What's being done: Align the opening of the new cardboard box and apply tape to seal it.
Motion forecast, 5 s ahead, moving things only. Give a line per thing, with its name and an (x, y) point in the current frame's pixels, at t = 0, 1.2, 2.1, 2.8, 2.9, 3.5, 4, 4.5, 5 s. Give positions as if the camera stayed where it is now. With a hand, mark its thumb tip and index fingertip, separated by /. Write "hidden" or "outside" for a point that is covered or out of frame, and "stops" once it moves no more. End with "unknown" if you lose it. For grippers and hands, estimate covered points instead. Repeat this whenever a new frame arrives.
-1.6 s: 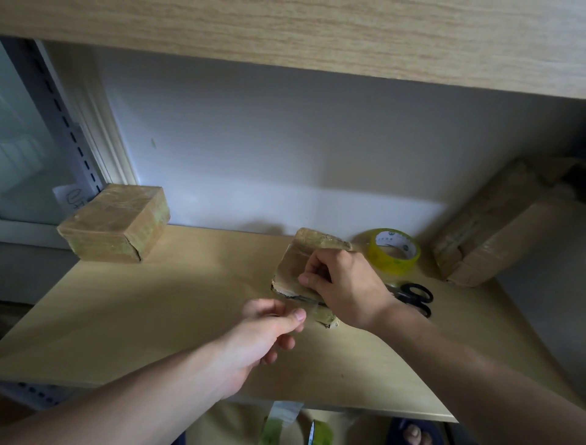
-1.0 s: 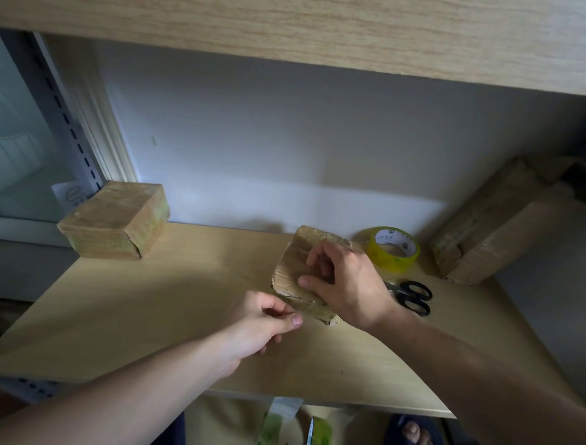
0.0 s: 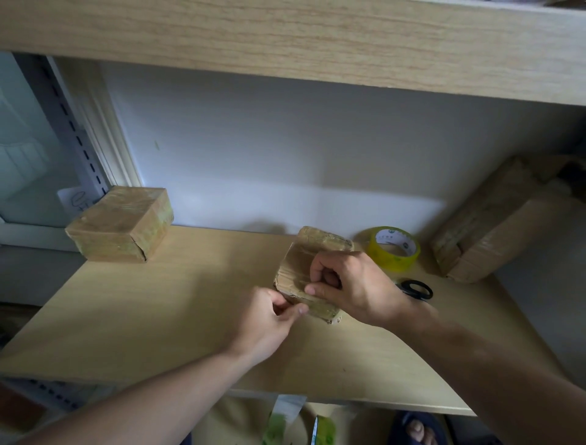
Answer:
small worn brown cardboard box: (313, 273) (321, 261) (321, 263) (323, 261) (323, 261) (324, 259) (326, 260) (322, 276) (323, 278)
left hand: (306, 304)/(287, 324) (312, 298)/(300, 255) (292, 291)/(301, 261) (315, 268)/(302, 264) (311, 268)/(301, 262) (323, 267)/(307, 266) (322, 263)/(308, 265) (314, 221)/(308, 247) (304, 222)/(312, 239)
right hand: (306, 288)/(322, 283) (317, 304)/(326, 254) (344, 285)/(335, 246) (312, 278)/(334, 248) (317, 275)/(334, 249) (328, 269)/(334, 249) (318, 305)/(333, 247) (341, 234)/(330, 254) (315, 250)/(318, 246)

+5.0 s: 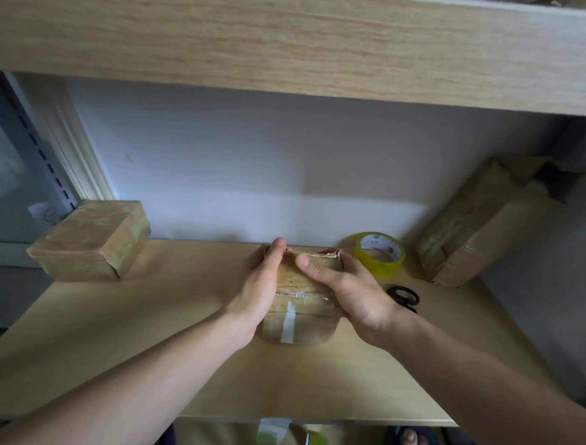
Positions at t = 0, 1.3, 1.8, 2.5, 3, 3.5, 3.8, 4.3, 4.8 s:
small worn brown cardboard box: (302, 294) (297, 274) (297, 282) stops
yellow roll of packing tape: (379, 253) (378, 241) (307, 256) (320, 269) (333, 294) (337, 293) (337, 303) (340, 307) (342, 300)
left hand: (284, 233)/(293, 250) (289, 293)/(300, 266) (293, 231)/(305, 232) (327, 320)/(311, 222) (296, 261)/(298, 263) (294, 270)/(305, 265) (297, 276)/(296, 280) (292, 290)/(286, 295) (298, 286)/(290, 272)
right hand: (295, 263)/(299, 257) (377, 259)/(370, 247) (331, 274)/(326, 220) (334, 245)/(316, 248) (340, 255)/(325, 271) (340, 254)/(331, 274) (336, 264)/(324, 278) (329, 272)/(316, 288) (338, 271)/(323, 278)

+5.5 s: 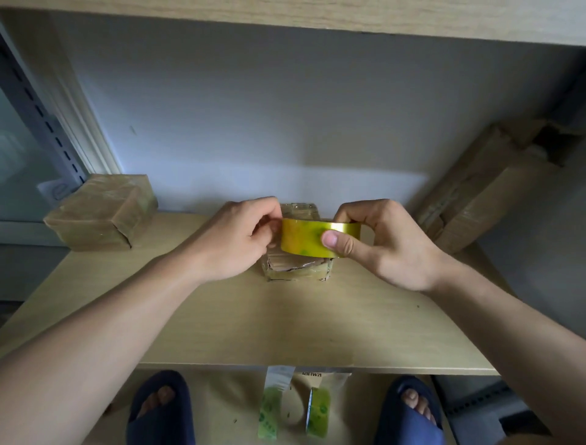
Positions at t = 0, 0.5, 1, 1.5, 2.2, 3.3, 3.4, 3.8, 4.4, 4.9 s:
yellow roll of packing tape: (320, 239) (365, 238) (353, 233) (356, 236) (356, 249) (360, 249) (359, 247) (359, 250) (356, 248) (351, 241)
left hand: (274, 223)/(275, 234) (285, 250)/(273, 265) (276, 250)/(260, 249) (271, 249)/(264, 251) (263, 260)/(257, 258) (255, 270)/(250, 271) (254, 267)/(248, 268) (258, 268)/(254, 269) (261, 261)/(258, 266) (261, 251)/(259, 253)
right hand: (321, 232)/(336, 247) (340, 236)/(369, 245) (328, 260)/(344, 234) (329, 261)/(361, 246) (344, 260)/(337, 240) (345, 253)/(357, 253) (345, 250)/(354, 246) (344, 249)/(351, 248) (334, 245)/(358, 253) (327, 240)/(346, 242)

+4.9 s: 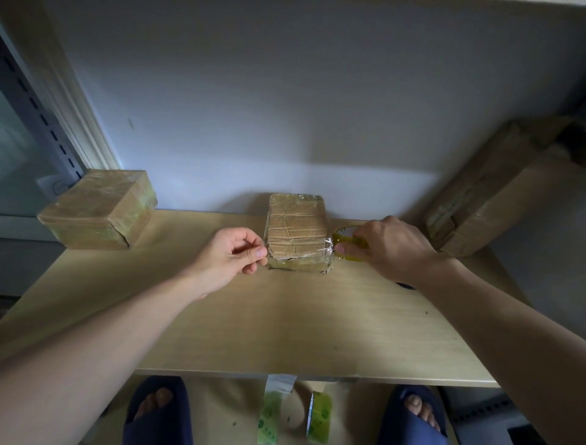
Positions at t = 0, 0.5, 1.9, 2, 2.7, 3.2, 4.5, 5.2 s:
yellow roll of packing tape: (357, 243) (358, 242) (370, 216) (369, 216) (371, 233) (380, 242) (369, 231) (370, 224)
left hand: (263, 251)/(261, 254) (262, 250)/(258, 252) (285, 250)/(281, 250) (280, 253)/(279, 255) (274, 262)/(279, 249) (287, 263)/(274, 253) (275, 247)/(279, 247) (281, 240)/(287, 219)
right hand: (333, 242)/(352, 244) (336, 243)/(354, 243) (342, 224)/(362, 224) (342, 228)/(362, 228) (344, 252)/(379, 251) (360, 251)/(385, 252) (349, 245)/(353, 230) (349, 239)/(349, 234)

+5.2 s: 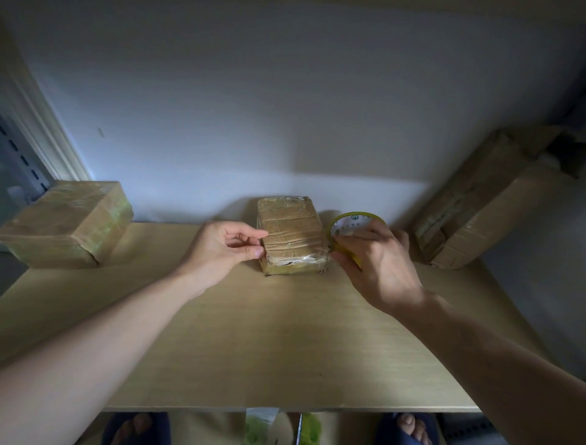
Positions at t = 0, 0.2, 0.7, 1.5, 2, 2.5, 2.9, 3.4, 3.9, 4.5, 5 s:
small worn brown cardboard box: (292, 236) (292, 236) (291, 235) (290, 235) (268, 256) (273, 255) (267, 261) (267, 254) (258, 258) (262, 270) (259, 274)
yellow roll of packing tape: (357, 237) (357, 237) (362, 231) (356, 229) (337, 268) (352, 248) (337, 243) (332, 263) (325, 253) (325, 232) (330, 262)
left hand: (263, 255)/(268, 233) (265, 248)/(277, 232) (290, 277)/(306, 229) (293, 276)/(305, 230) (256, 297)/(279, 242) (271, 308)/(284, 241) (261, 312)/(279, 248) (284, 304)/(269, 243) (264, 309)/(266, 231) (249, 323)/(271, 240) (297, 312)/(276, 233)
right hand: (336, 254)/(335, 247) (335, 254)/(339, 252) (337, 253)/(358, 248) (327, 240)/(337, 232) (323, 288)/(339, 283) (329, 273)/(343, 259) (305, 267)/(336, 254) (309, 286)/(326, 264) (315, 273)/(322, 262) (300, 259)/(329, 251) (317, 292)/(331, 276)

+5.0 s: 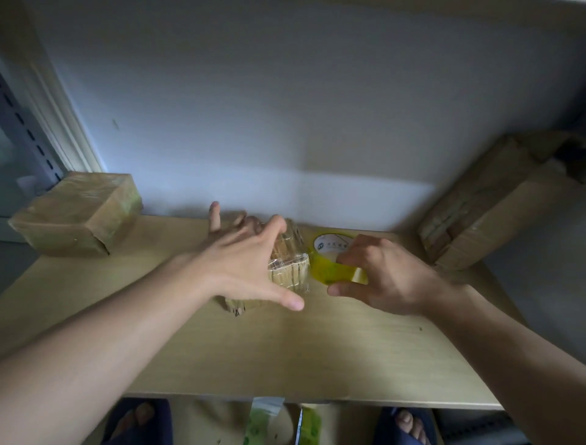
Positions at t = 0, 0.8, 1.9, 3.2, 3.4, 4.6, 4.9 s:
small worn brown cardboard box: (267, 268) (281, 290) (277, 279) (266, 274) (267, 270) stops
yellow roll of packing tape: (338, 259) (346, 255) (338, 249) (335, 253) (338, 284) (336, 234) (342, 240)
left hand: (306, 305)/(285, 229) (259, 345)/(310, 249) (277, 321)/(308, 251) (253, 311)/(295, 256) (313, 315)/(295, 258) (271, 307)/(289, 249) (284, 295)/(280, 248)
right hand: (325, 287)/(338, 273) (319, 282)/(341, 265) (316, 279)/(347, 262) (314, 289)/(331, 265) (322, 306)/(335, 280) (306, 262)/(343, 248) (312, 267)/(343, 252)

